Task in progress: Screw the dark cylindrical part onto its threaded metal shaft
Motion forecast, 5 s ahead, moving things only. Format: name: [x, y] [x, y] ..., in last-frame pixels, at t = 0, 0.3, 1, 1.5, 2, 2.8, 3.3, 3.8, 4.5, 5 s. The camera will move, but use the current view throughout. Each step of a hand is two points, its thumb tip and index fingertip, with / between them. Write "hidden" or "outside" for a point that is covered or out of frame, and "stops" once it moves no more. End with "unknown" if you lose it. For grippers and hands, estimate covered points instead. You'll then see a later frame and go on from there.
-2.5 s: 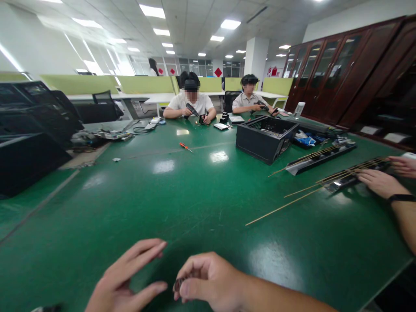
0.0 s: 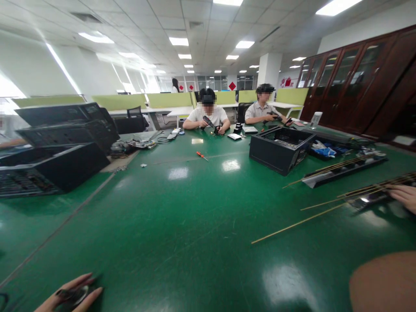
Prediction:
dark cylindrical part with grey collar: hidden hidden hidden [202, 246] [209, 253] stops
threaded metal shaft: hidden hidden hidden [217, 240] [225, 249] stops

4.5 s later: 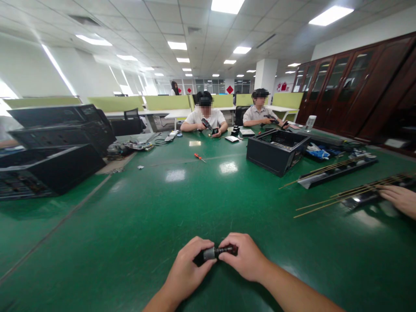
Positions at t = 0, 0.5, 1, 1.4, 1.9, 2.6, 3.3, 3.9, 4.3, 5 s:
right hand: [222, 256]/[218, 253] [221, 255]/[218, 254] [222, 254]/[219, 253] [223, 253]/[221, 253] [224, 253]/[222, 253] [225, 250]/[222, 250] [225, 248]/[223, 249] stops

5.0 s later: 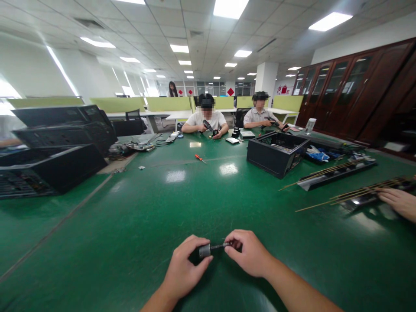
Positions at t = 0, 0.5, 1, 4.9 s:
dark cylindrical part with grey collar: [203, 251] [202, 251] [201, 252] [76, 290]
threaded metal shaft: [223, 245] [223, 245] [224, 245] [66, 286]
right hand: [228, 249]/[224, 248] [229, 249]/[226, 248] [230, 248]/[226, 247] [220, 270]/[215, 269]

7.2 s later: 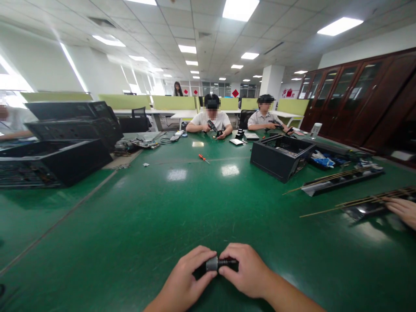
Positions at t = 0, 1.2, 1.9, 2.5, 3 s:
threaded metal shaft: [227, 263] [226, 259] [226, 256] stops
left hand: [214, 272]/[220, 259] [212, 268]/[216, 254] [211, 266]/[215, 252] [209, 265]/[214, 252] [207, 263]/[212, 250]
right hand: [221, 272]/[218, 267] [223, 264]/[221, 263] [225, 262]/[224, 261] [226, 261]/[224, 260] [227, 259]/[226, 259]

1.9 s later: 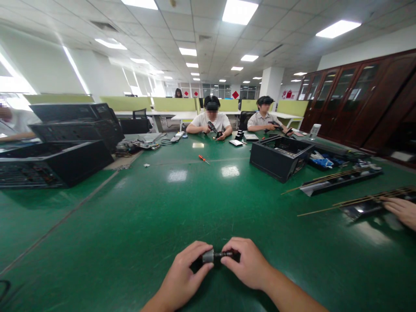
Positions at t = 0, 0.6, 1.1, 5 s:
dark cylindrical part with grey collar: [205, 257] [205, 257] [203, 255] [81, 277]
right hand: [224, 259]/[223, 258] [225, 258]/[223, 257] [226, 256]/[225, 256] [221, 271]/[214, 267]

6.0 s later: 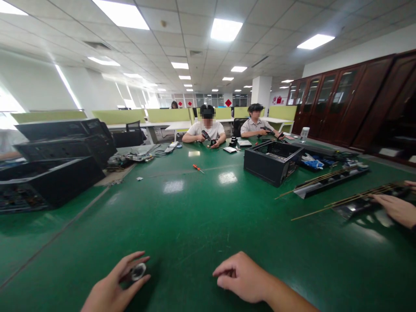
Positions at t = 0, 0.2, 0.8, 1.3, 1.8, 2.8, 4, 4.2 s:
dark cylindrical part with grey collar: [137, 272] [192, 256] [210, 272] [212, 273] [213, 272] [212, 268] [209, 264] [209, 264]
threaded metal shaft: hidden [204, 249] [228, 266] [229, 267] [230, 267] [229, 265] [228, 261] [228, 261]
left hand: [159, 272]/[156, 256] [199, 262]/[200, 251] [216, 281]/[217, 269] [218, 280]/[219, 265] [219, 279]/[220, 265] [217, 277]/[219, 263] [216, 271]/[217, 258] [215, 271]/[217, 257]
right hand: [220, 284]/[211, 278] [227, 272]/[218, 251] [229, 278]/[220, 265] [227, 275]/[221, 271] [226, 275]/[222, 272] [226, 273]/[223, 271] [224, 266]/[224, 270] [223, 265]/[224, 269]

